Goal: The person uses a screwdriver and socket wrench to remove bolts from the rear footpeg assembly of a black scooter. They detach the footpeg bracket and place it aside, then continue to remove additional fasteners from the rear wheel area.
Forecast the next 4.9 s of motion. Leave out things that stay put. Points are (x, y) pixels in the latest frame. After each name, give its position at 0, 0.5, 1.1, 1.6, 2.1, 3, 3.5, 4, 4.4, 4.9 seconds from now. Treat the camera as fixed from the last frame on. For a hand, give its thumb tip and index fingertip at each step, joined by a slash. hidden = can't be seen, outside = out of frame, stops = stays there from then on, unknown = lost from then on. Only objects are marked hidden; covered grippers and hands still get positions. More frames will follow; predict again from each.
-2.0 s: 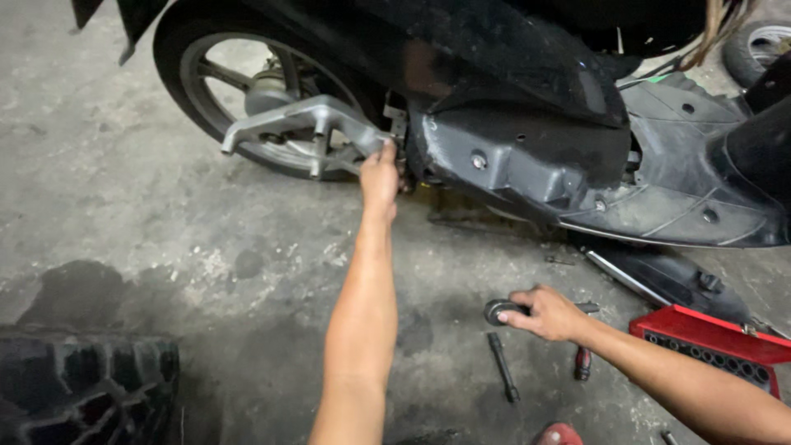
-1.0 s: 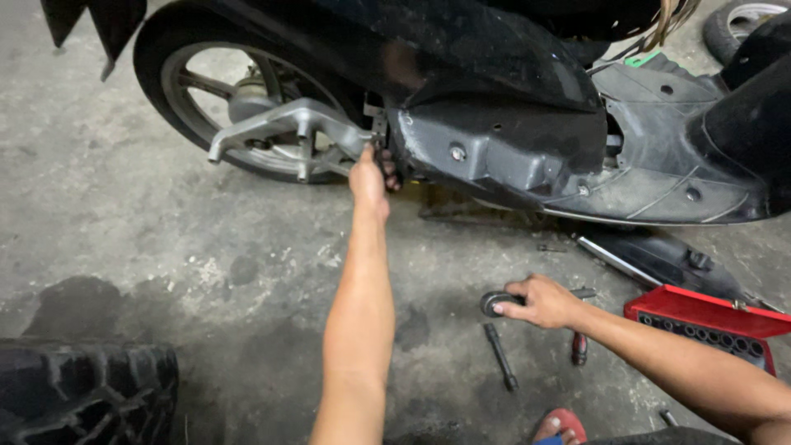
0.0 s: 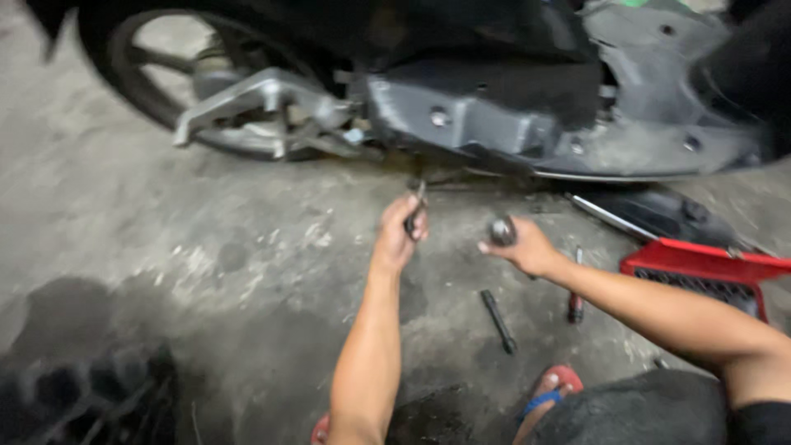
ratchet wrench: (514, 247) (545, 270) (614, 289) (579, 299) (592, 294) (588, 291) (583, 292) (557, 285) (534, 288) (541, 286)
small black socket: (410, 224) (464, 261) (370, 216) (380, 170) (380, 163) (383, 166) (380, 173) stops
steel bolt: (420, 192) hidden hidden (573, 262) stops
left hand: (411, 201)/(421, 207) (478, 264)/(477, 267) (383, 215)/(373, 206) (395, 166)/(383, 169) (371, 150)/(377, 162) (366, 152)/(394, 161) (374, 157)/(375, 163) (371, 159)/(372, 165) (375, 161)/(373, 166) (377, 161)/(389, 163)
right hand: (482, 248)/(490, 234) (505, 258)/(508, 262) (582, 259)/(591, 274) (537, 283)/(545, 286) (553, 274)/(557, 278) (549, 274)/(553, 279) (542, 276)/(549, 276) (517, 276)/(524, 274) (495, 284)/(497, 275) (501, 278)/(504, 271)

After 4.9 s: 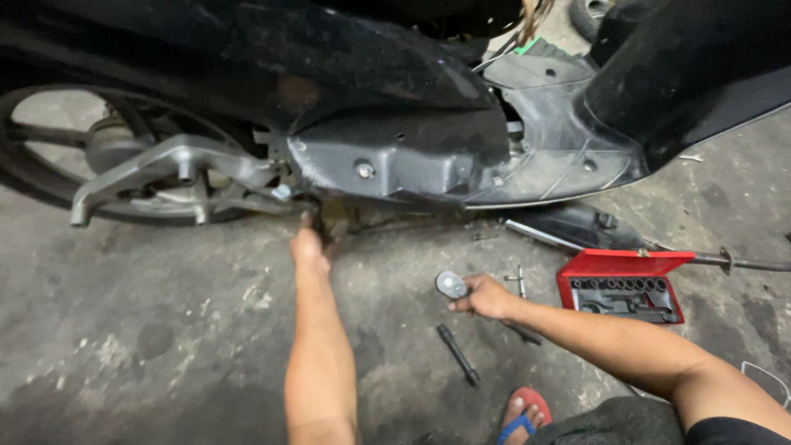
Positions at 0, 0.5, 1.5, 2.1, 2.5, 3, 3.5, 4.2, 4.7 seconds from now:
right hand: (449, 306)/(451, 299) (456, 301)/(463, 298) stops

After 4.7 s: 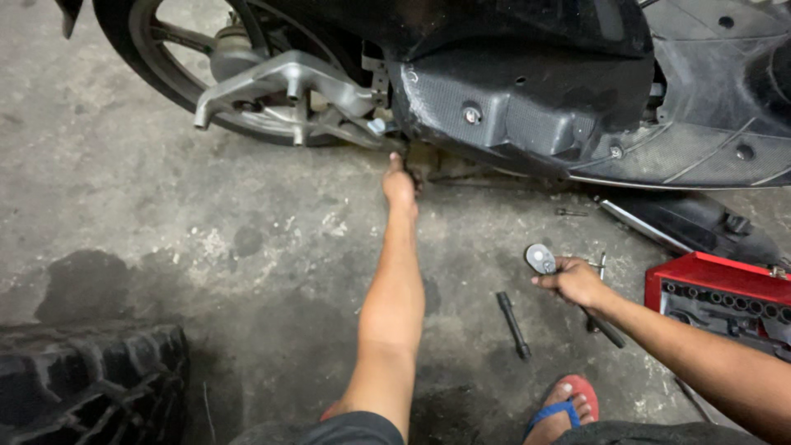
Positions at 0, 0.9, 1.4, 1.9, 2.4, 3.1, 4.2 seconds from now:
ratchet wrench: (572, 294) (571, 292) (601, 298) (683, 327) (685, 338) (646, 326) (564, 327)
small black socket: hidden hidden (480, 238) (564, 260) (586, 262) (572, 260) (572, 260)
steel bolt: hidden hidden (494, 232) (576, 265) hidden hidden (591, 263)
left hand: (393, 147)/(413, 163) (391, 148)/(412, 164) (491, 235)/(484, 242) (564, 270)/(558, 261) (583, 271)/(575, 265) (557, 266)/(550, 235) (433, 200)/(422, 192)
right hand: (532, 280)/(540, 281) (533, 279)/(541, 280) (563, 282)/(574, 286) (646, 302)/(652, 303) (642, 316)/(648, 319) (600, 299)/(605, 302) (556, 298)/(565, 299)

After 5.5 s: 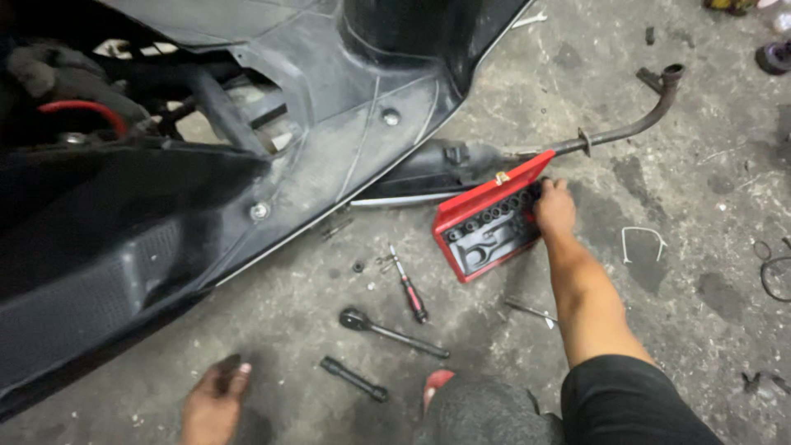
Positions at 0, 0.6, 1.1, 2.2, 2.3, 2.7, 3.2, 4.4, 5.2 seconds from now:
medium black socket: (229, 367) (222, 300) outside (235, 363) (314, 343) (269, 310) (184, 358) hidden hidden
large black socket: hidden hidden hidden hidden hidden hidden hidden (376, 277) outside
left hand: (244, 370)/(233, 362) (232, 312)/(238, 289) outside (249, 353)/(227, 350) (331, 343)/(310, 326) (284, 312)/(266, 301) (201, 341)/(191, 341) (278, 325)/(294, 311) outside
right hand: (542, 193)/(540, 180) (229, 314)/(213, 302) outside (224, 384)/(227, 329) (283, 324)/(300, 304) (491, 205)/(492, 203) (530, 198)/(524, 183) (380, 276)/(374, 262) outside

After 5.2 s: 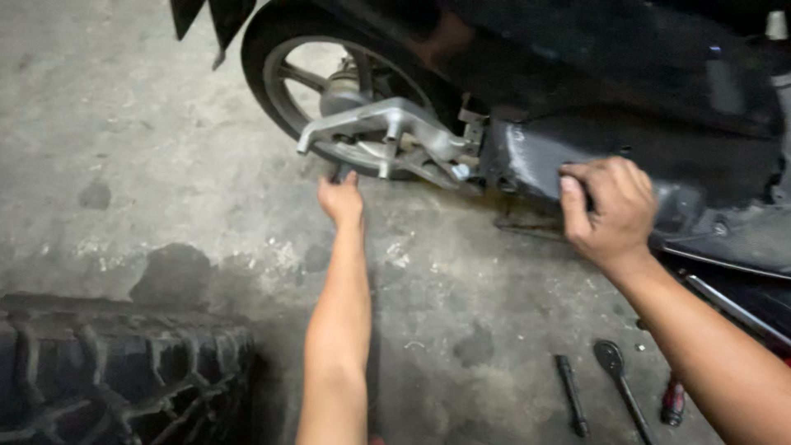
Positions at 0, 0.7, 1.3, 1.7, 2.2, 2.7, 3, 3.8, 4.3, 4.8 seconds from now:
ratchet wrench: (625, 393) (625, 393) (625, 393) (625, 393) (625, 393) (639, 419) (626, 397) (453, 271) (444, 233) (296, 191)
large black socket: (339, 174) (337, 149) (334, 149) (333, 149) (332, 158) (460, 273) (522, 322) (376, 225) (395, 220) (342, 154)
left hand: (354, 167)/(334, 160) (350, 145)/(331, 137) (348, 144)/(333, 141) (348, 142)/(328, 142) (354, 139)/(336, 131) (473, 276)/(465, 270) (535, 333)/(530, 325) (395, 215)/(390, 220) (382, 205)/(397, 212) (335, 178)/(317, 179)
right hand: (567, 179)/(570, 179) (570, 182)/(573, 183) (569, 187)/(571, 186) (568, 191)/(569, 182) (603, 221)/(604, 209) (598, 380)/(621, 365) (580, 360)/(587, 343) (392, 245)/(396, 233) (462, 256)/(464, 248) (404, 260)/(407, 257)

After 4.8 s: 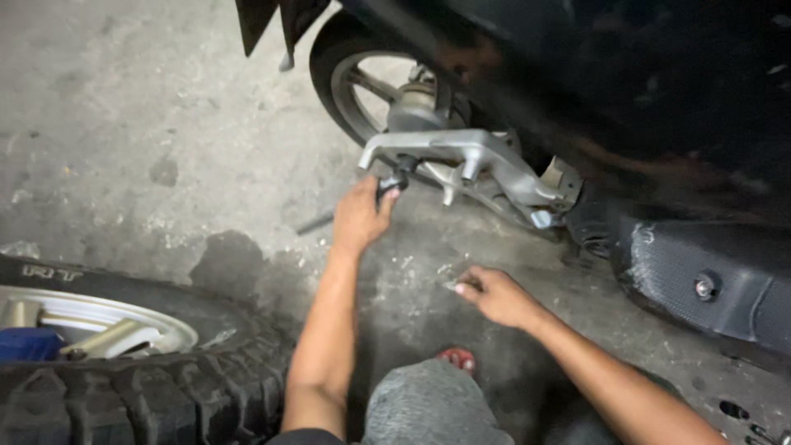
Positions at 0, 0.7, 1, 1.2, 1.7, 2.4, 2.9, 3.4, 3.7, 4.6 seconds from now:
ratchet wrench: (353, 205) (343, 194) (339, 159) (352, 134) (347, 160) (348, 151) (355, 158) (359, 178) (351, 173) (354, 174)
left hand: (396, 193)/(376, 189) (403, 201)/(387, 184) (394, 196)/(386, 177) (384, 191)/(390, 161) (397, 169)/(386, 156) (402, 188)/(393, 173) (314, 110)/(325, 112) (294, 147)/(316, 157) (283, 144)/(306, 152) (303, 144)/(313, 153)
right hand: (458, 289)/(461, 283) (478, 300)/(481, 307) (476, 299)/(480, 308) (474, 302)/(476, 307) (470, 289)/(472, 294) (398, 192)/(412, 177) (399, 197)/(419, 186) (397, 199)/(420, 172) stops

